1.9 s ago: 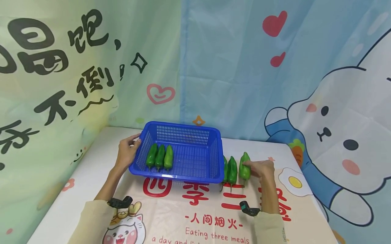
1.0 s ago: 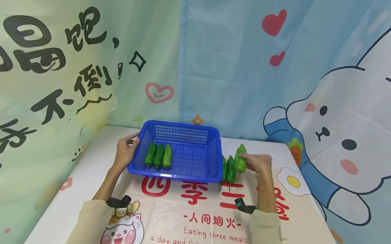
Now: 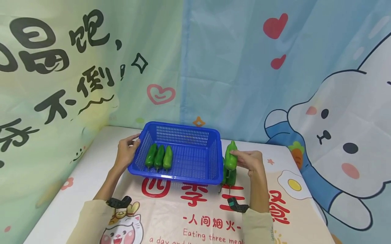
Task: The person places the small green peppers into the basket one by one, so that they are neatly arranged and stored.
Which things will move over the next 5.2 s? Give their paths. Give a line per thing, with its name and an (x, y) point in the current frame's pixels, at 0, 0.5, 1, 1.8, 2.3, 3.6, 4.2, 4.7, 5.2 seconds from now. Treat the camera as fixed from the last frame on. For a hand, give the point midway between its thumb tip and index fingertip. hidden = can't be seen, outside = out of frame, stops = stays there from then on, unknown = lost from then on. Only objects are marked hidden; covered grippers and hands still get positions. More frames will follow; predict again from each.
light green pepper: (231, 156) (225, 155) (222, 154) (210, 152) (205, 151) (189, 152) (183, 153) (179, 155) (177, 159)
right hand: (238, 152) (233, 150) (228, 149) (216, 148) (212, 147) (195, 147) (191, 149) (188, 149) (186, 151)

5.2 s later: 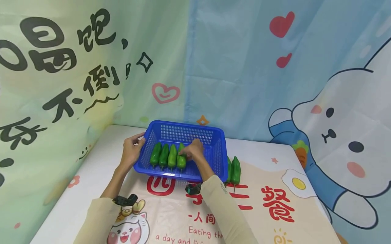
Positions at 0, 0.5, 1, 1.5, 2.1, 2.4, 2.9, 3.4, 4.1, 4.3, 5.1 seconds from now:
right hand: (190, 150) (189, 150) (189, 149) (191, 148) (197, 146) (200, 145) (207, 144) (216, 143) (236, 145) (241, 147) (249, 166)

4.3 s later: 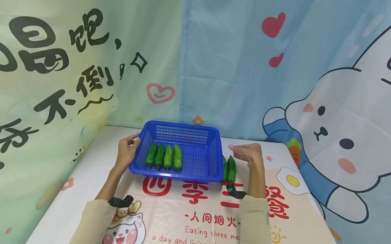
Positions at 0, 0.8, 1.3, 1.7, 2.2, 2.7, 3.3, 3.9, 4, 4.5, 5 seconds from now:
dark green pepper: (231, 170) (231, 170) (231, 170) (231, 170) (232, 170) (232, 170) (234, 167) (235, 163) (235, 162) (234, 160) (232, 156)
right hand: (236, 146) (245, 164) (241, 167) (238, 167) (239, 167) (240, 167) (241, 164) (243, 160) (243, 159) (241, 157) (238, 153)

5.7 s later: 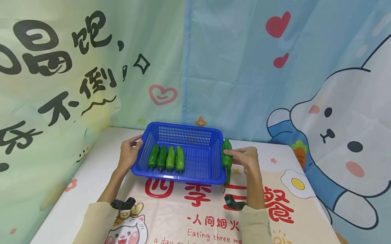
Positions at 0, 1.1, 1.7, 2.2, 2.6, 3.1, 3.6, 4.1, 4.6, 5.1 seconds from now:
dark green pepper: (227, 154) (205, 150) (196, 152) (192, 156) (191, 157) (189, 159) stops
right hand: (232, 151) (210, 148) (201, 151) (198, 153) (198, 153) (196, 153) (194, 154) (195, 154) (199, 151) (202, 149)

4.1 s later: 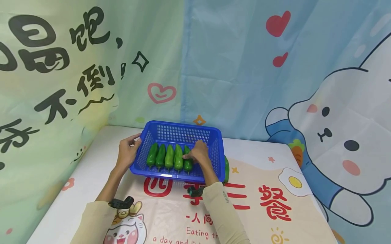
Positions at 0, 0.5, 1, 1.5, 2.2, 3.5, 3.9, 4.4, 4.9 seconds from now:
right hand: (194, 153) (198, 150) (201, 148) (210, 145) (232, 145) (232, 164) stops

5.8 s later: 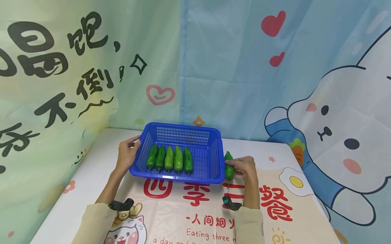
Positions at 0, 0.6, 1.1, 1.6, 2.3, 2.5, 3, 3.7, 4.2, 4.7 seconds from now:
dark green pepper: (229, 166) (233, 161) (233, 156) (227, 154) (213, 152) (209, 152) (201, 154) (199, 155) (198, 156) (197, 159)
right hand: (234, 161) (238, 156) (239, 150) (233, 148) (218, 146) (214, 147) (207, 147) stops

